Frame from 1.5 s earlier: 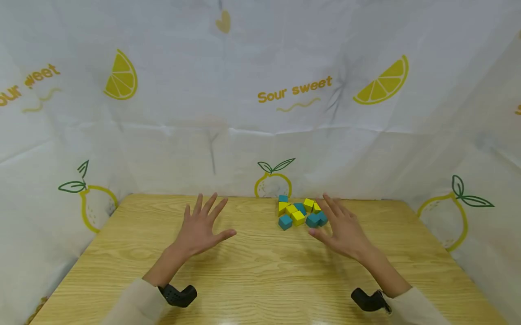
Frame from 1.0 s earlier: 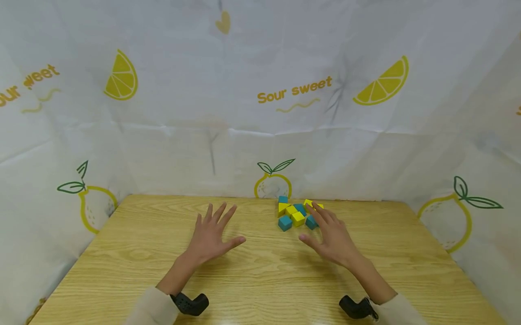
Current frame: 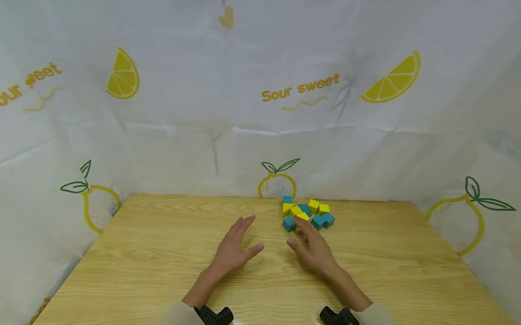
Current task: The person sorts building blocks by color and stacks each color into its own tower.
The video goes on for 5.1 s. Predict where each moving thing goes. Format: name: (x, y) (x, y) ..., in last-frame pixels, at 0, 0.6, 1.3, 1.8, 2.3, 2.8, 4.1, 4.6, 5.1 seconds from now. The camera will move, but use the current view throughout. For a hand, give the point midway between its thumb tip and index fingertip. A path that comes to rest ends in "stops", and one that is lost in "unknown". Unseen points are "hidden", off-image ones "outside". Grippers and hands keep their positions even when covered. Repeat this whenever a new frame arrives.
teal wooden cube: (289, 223) (289, 223) (283, 224) (274, 231) (265, 237) (260, 238) (232, 240) stops
left hand: (264, 232) (266, 232) (263, 229) (264, 231) (265, 234) (263, 239) (234, 242) stops
right hand: (297, 231) (296, 232) (292, 224) (282, 231) (273, 237) (269, 239) (241, 241) stops

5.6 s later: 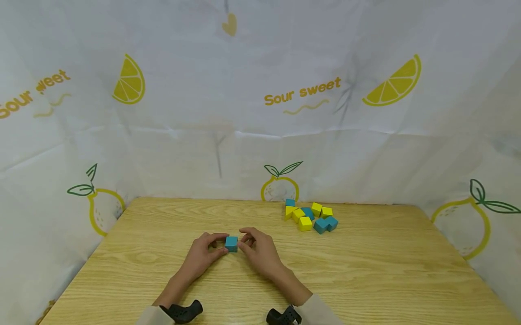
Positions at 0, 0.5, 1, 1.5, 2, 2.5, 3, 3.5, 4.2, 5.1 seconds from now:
right hand: (244, 238) (256, 230) (274, 228) (295, 225) (319, 223) (327, 225) (327, 225) (326, 227) (328, 231) (328, 230)

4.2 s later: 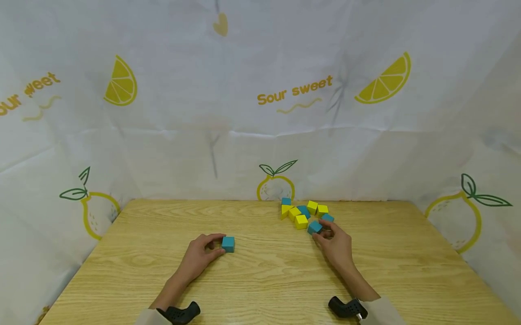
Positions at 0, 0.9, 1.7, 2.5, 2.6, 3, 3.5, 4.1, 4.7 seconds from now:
teal wooden cube: (314, 227) (315, 227) (303, 222) (278, 226) (275, 226) (262, 229) (247, 236) (240, 242) (239, 244)
right hand: (323, 229) (324, 228) (310, 224) (286, 227) (283, 228) (270, 231) (254, 238) (248, 243) (247, 244)

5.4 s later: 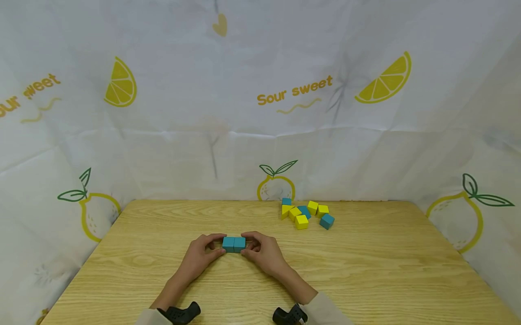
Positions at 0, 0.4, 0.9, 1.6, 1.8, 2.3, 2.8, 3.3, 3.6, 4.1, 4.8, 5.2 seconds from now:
teal wooden cube: (287, 202) (287, 202) (287, 202) (287, 202) (287, 202) (283, 201) (271, 205) (270, 206) (270, 211) (266, 216) (263, 220) (263, 221)
right hand: (247, 244) (246, 244) (260, 225) (282, 205) (286, 201) (290, 200) (278, 204) (275, 205) (273, 207) (271, 215) (270, 221) (270, 222)

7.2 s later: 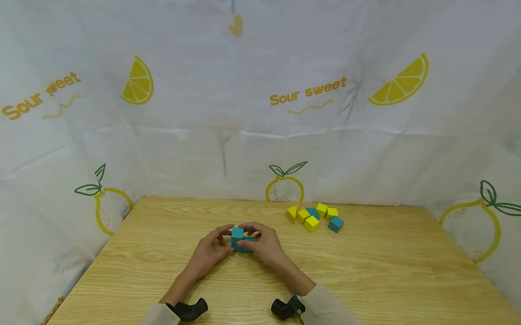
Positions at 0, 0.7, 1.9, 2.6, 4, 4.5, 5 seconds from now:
right hand: (244, 235) (244, 237) (252, 242) (252, 242) (252, 243) (252, 238) (272, 218)

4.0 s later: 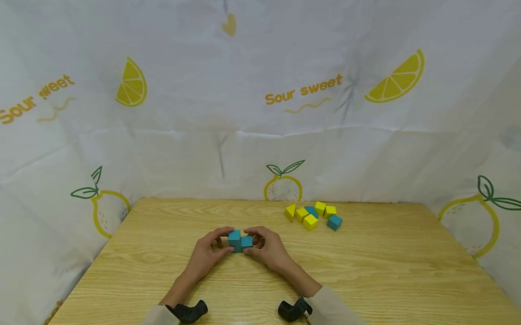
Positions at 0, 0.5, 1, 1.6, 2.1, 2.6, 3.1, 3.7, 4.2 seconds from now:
right hand: (250, 242) (251, 238) (270, 218) (319, 212) (339, 210) (344, 214) (342, 218) stops

